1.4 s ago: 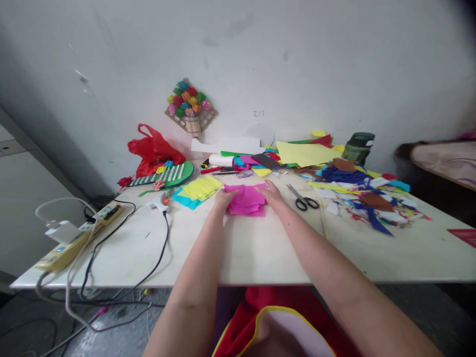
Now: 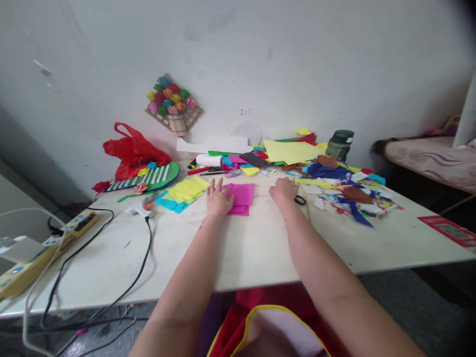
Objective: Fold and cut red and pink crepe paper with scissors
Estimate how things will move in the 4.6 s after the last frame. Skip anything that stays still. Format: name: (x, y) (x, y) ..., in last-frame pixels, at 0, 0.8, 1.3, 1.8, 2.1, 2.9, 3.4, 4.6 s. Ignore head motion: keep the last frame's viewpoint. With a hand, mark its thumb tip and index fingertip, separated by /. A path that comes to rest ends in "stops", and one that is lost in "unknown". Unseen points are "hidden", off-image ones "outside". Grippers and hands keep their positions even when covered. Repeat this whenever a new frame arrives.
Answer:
black-handled scissors: (297, 197) (301, 189) (297, 188) (297, 188) (292, 186) (287, 182) (290, 185) (290, 185)
left hand: (232, 197)/(230, 188) (240, 200)/(235, 193) (241, 200)/(235, 193) (240, 200)/(235, 193) (239, 198)/(234, 193) (231, 196)/(226, 193) (231, 197)/(224, 194) (225, 197)/(224, 197)
right hand: (275, 187)/(278, 184) (290, 183)/(286, 183) (290, 171)/(287, 172) (300, 179)/(305, 177) (293, 190)/(293, 184) (276, 183)/(276, 175) (252, 185)/(256, 191) (250, 192)/(252, 189)

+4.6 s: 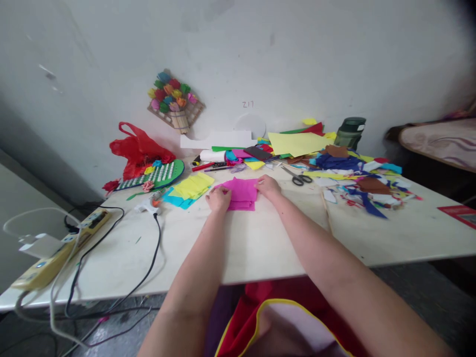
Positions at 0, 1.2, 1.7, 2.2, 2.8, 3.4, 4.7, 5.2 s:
stack of pink crepe paper squares: (240, 196) (225, 208) stops
single pink crepe paper sheet: (242, 188) (243, 186) (243, 188) (242, 191) (242, 200) stops
left hand: (230, 192)/(229, 192) (218, 174)/(229, 179) (229, 177)/(227, 174) (230, 181)/(231, 184) (235, 188)/(230, 190) (234, 191)/(235, 186) (232, 192)/(236, 186) (229, 186)/(235, 184)
right hand: (255, 186)/(257, 183) (250, 181)/(251, 179) (247, 183)/(247, 181) (247, 183)/(248, 183) (244, 188)/(243, 188) (247, 188)/(243, 184) (250, 190)/(244, 188) (250, 189)/(245, 188)

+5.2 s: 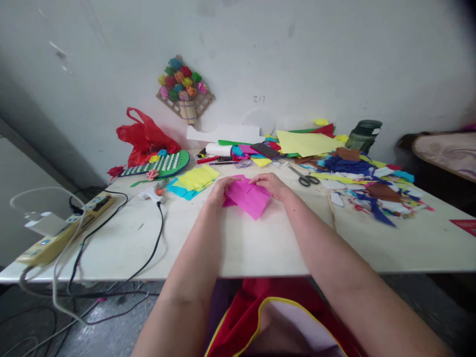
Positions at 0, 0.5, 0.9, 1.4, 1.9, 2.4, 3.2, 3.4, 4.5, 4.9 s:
single pink crepe paper sheet: (250, 197) (249, 198) (250, 198) (251, 199) (250, 205) (253, 190) (250, 186) (250, 186) (248, 192) (248, 192)
left hand: (235, 180)/(241, 179) (243, 181)/(239, 189) (244, 181)/(240, 187) (247, 183)/(242, 187) (249, 187)/(244, 192) (244, 178)/(240, 184) (241, 175)/(237, 184) (242, 175)/(237, 185) (239, 188)/(245, 177) (239, 190)/(246, 186)
right hand: (256, 185)/(251, 184) (254, 184)/(249, 183) (255, 182)/(251, 179) (250, 181)/(253, 186) (248, 187)/(252, 191) (267, 162)/(256, 172) (248, 187)/(248, 179) (247, 187)/(249, 181) (248, 193)/(245, 186) (250, 195)/(246, 188)

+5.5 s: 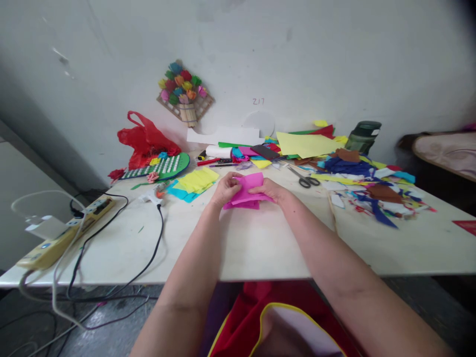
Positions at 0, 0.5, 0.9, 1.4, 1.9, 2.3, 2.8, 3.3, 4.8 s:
left hand: (242, 187)/(243, 179) (242, 178)/(237, 187) (240, 179)/(236, 187) (237, 180)/(234, 187) (238, 179)/(236, 185) (238, 179)/(236, 184) (240, 179)/(236, 186) (242, 180)/(237, 187) (243, 181)/(246, 186)
right hand: (249, 193)/(247, 188) (248, 186)/(247, 184) (250, 181)/(248, 180) (250, 181)/(245, 177) (251, 186)/(243, 180) (251, 187)/(243, 184) (249, 186)/(242, 185) (250, 179)/(250, 187) (249, 185)/(253, 189)

